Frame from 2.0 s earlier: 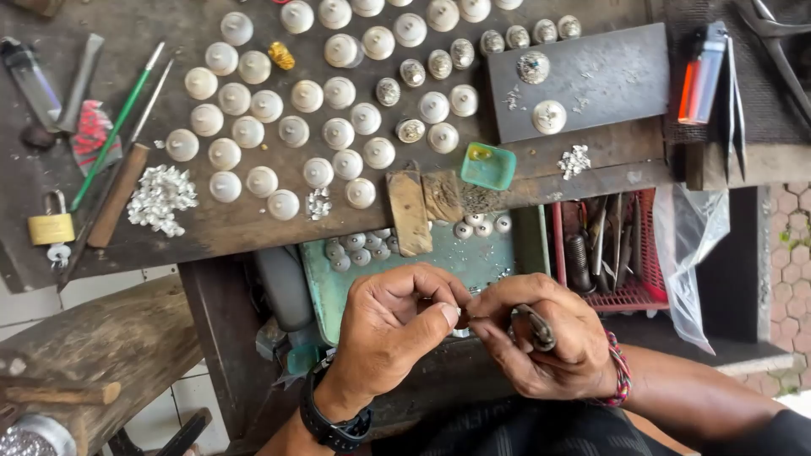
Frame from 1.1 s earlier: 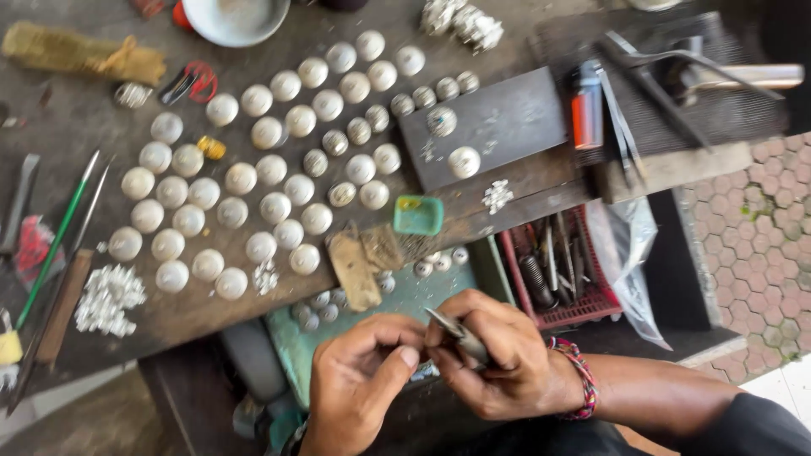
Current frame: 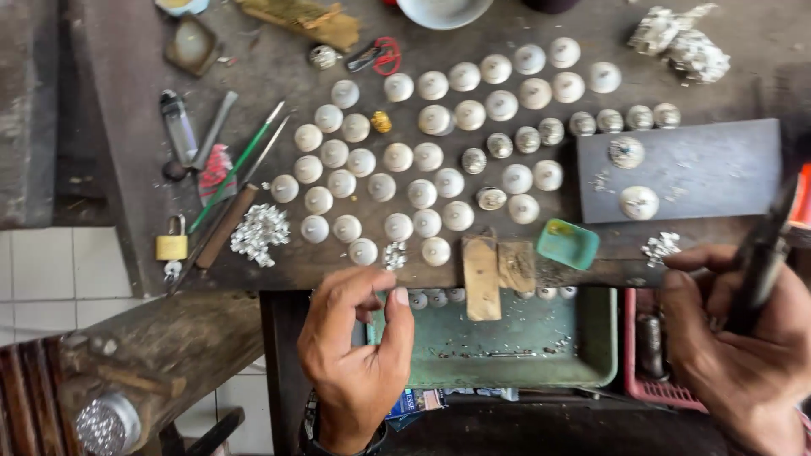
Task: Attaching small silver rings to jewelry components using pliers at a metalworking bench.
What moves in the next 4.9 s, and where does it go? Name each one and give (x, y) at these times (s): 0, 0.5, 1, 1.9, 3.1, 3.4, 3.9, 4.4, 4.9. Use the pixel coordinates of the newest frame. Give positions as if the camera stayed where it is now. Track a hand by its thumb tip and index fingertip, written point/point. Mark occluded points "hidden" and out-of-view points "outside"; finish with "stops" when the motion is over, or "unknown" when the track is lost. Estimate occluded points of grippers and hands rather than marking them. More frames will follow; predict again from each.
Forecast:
grey-handled pliers: (760, 260) (734, 290) (705, 284) (594, 390) (503, 383) (503, 379) (504, 379) (506, 376) (535, 380)
tiny silver jewelry component: hidden hidden hidden hidden (451, 350) (452, 349) (452, 350) (453, 347) (469, 358)
left hand: (392, 289)/(392, 282) (394, 269)/(397, 252) (394, 270)/(403, 270) (550, 382)/(549, 374) (445, 350)/(442, 361) (447, 350)/(442, 360) (447, 348)/(439, 362) (450, 346)/(442, 359) (462, 361)/(462, 368)
right hand: (677, 269)/(691, 280) (664, 272)/(671, 265) (633, 287)/(664, 334) (582, 397)/(610, 414) (507, 418)/(489, 404) (509, 413)/(491, 400) (507, 413)/(507, 414) (508, 408)/(509, 406) (527, 410)/(530, 399)

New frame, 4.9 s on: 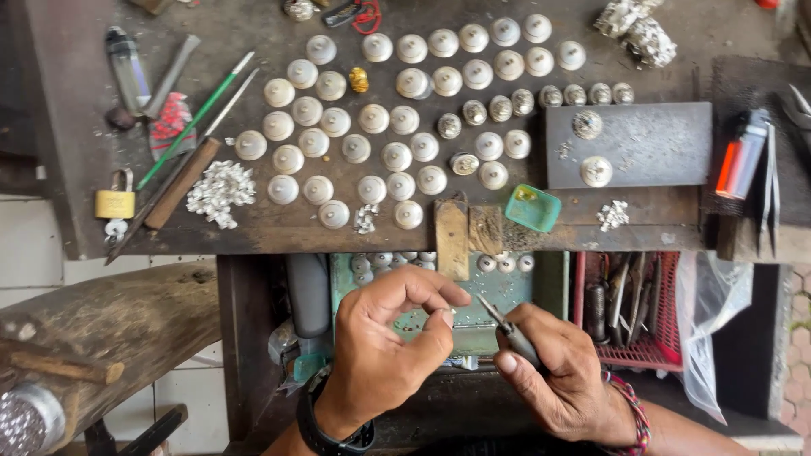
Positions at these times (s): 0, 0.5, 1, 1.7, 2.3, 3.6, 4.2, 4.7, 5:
grey-handled pliers: (511, 333) (557, 364) (554, 340) (486, 337) (487, 336) (564, 323) (503, 333) (485, 339) (484, 338)
tiny silver jewelry component: (452, 310) (501, 338) (489, 331) (439, 302) (439, 304) (513, 334) (454, 309) (439, 300) (438, 301)
left hand: (446, 313)/(446, 320) (499, 336)/(500, 343) (480, 326)/(481, 338) (432, 299)/(431, 308) (433, 298)/(430, 309) (508, 334)/(507, 333) (448, 311)/(450, 318) (431, 302)/(432, 308) (432, 304)/(433, 309)
right hand: (505, 358)/(505, 353) (512, 347)/(562, 368) (506, 364)/(561, 377) (497, 363)/(478, 368) (494, 362)/(499, 371) (527, 334)/(565, 359) (511, 362)/(494, 370) (495, 365)/(470, 367) (493, 366)/(471, 366)

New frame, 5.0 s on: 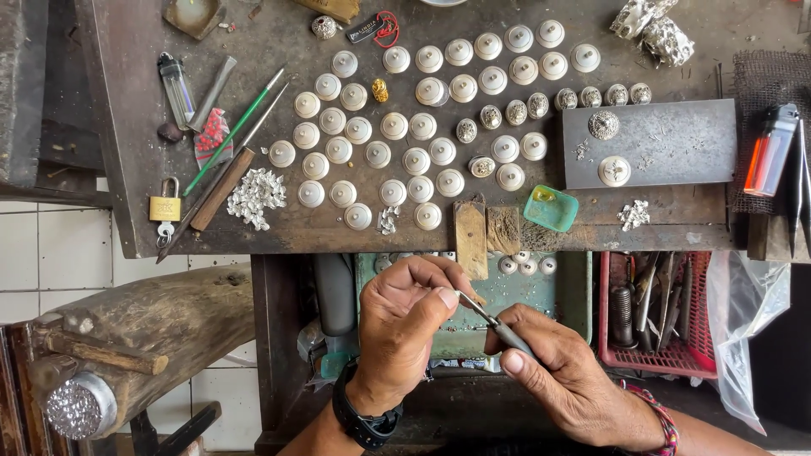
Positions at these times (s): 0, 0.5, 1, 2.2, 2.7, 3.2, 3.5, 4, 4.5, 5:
grey-handled pliers: (502, 331) (503, 332) (576, 352) (515, 332) (502, 335) (502, 335) (503, 336) (592, 353) (610, 333) (726, 199)
tiny silver jewelry component: (456, 293) (456, 292) (502, 324) (467, 303) (457, 297) (457, 298) (457, 299) (527, 339) hidden hidden
left hand: (450, 295)/(451, 301) (454, 295)/(452, 301) (495, 320)/(496, 331) (464, 303)/(463, 311) (450, 300)/(449, 303) (451, 301)/(450, 305) (451, 301)/(450, 304) (515, 340)/(520, 347) (531, 341)/(540, 335) (545, 326)/(540, 314)
right hand: (510, 356)/(489, 358) (509, 355)/(516, 367) (528, 351)/(583, 369) (525, 360)/(504, 365) (512, 361)/(491, 362) (509, 360)/(509, 367) (507, 359)/(520, 370) (538, 352)/(588, 340) (592, 332)/(603, 338) (698, 216)/(702, 224)

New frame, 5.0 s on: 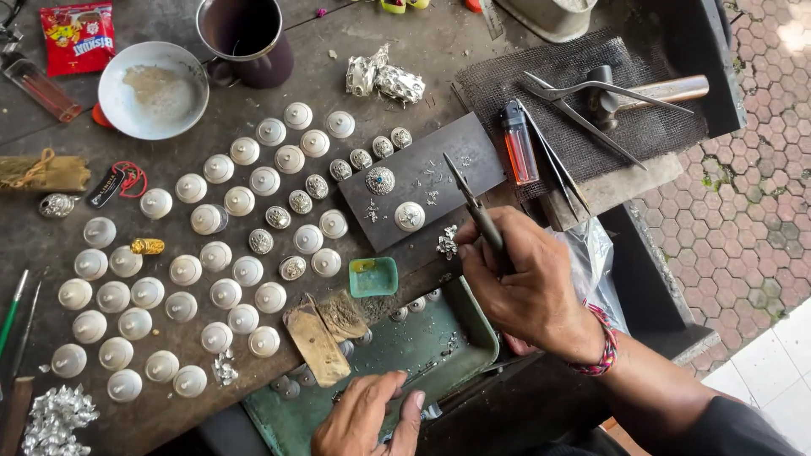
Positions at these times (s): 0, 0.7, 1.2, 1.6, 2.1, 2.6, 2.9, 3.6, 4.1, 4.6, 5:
grey-handled pliers: (479, 218) (466, 214) (497, 190) (539, 193) hidden hidden hidden hidden (450, 360) (412, 423) (408, 406)
left hand: (415, 386)/(408, 375) (413, 406)/(400, 391) unknown
right hand: (468, 240)/(473, 247) (455, 230)/(468, 233) (482, 208)/(482, 208) (494, 210)/(523, 243) (473, 239)/(479, 237) (497, 241)/(500, 234) (484, 248)/(490, 236) (464, 251)/(473, 250) (407, 384)/(448, 391) (387, 419)/(431, 424) (389, 413)/(422, 409)

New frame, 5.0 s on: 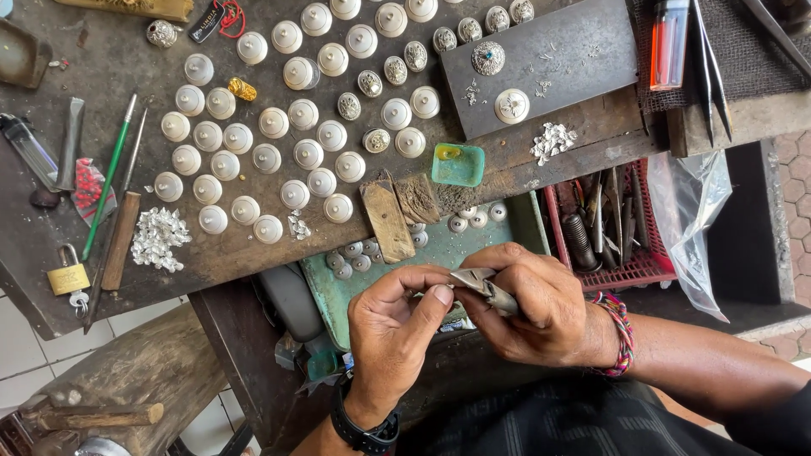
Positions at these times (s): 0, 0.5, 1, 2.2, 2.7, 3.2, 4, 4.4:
grey-handled pliers: (485, 290) (489, 250) (488, 252) (429, 309) (433, 308) (437, 305) (492, 309) (483, 291)
tiny silver jewelry component: (451, 288) (452, 285) (431, 293) (359, 285) (362, 286) (363, 284) (444, 302) (425, 297)
left hand: (445, 287)/(453, 286) (448, 288)/(447, 284) (421, 292)/(425, 300) (356, 289)/(356, 295) (359, 289)/(359, 300) (361, 288)/(358, 298) (436, 301)/(442, 307) (416, 295)/(420, 304)
right hand: (464, 293)/(499, 296) (463, 280)/(507, 293) (458, 294)/(503, 299) (430, 333)/(432, 333) (434, 333)/(452, 332) (438, 328)/(464, 331) (455, 306)/(507, 319) (445, 318)/(498, 319)

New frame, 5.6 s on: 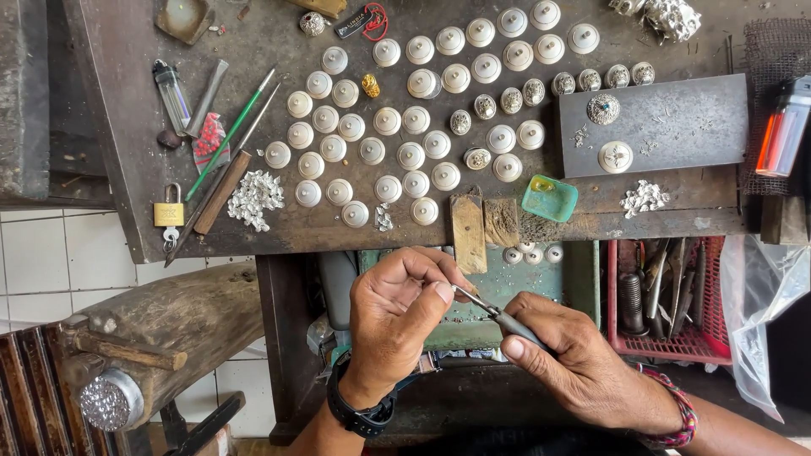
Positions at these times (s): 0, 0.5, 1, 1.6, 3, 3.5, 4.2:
grey-handled pliers: (507, 322) (513, 319) (572, 335) (573, 306) (502, 330) (501, 331) (581, 346)
tiny silver jewelry component: (454, 288) (453, 287) (527, 324) (531, 323) (452, 291) (454, 293) (527, 331)
left hand: (446, 284)/(447, 294) (444, 287)/(446, 293) (522, 321)/(517, 329) (527, 322)/(526, 321) (448, 298)/(445, 299) (447, 300)/(449, 301) (521, 329)/(517, 333)
right hand: (509, 344)/(520, 357) (514, 343)/(537, 355) (536, 335)/(580, 340) (539, 320)/(581, 344) (507, 355)/(490, 356) (503, 354)/(516, 360) (539, 338)/(587, 347)

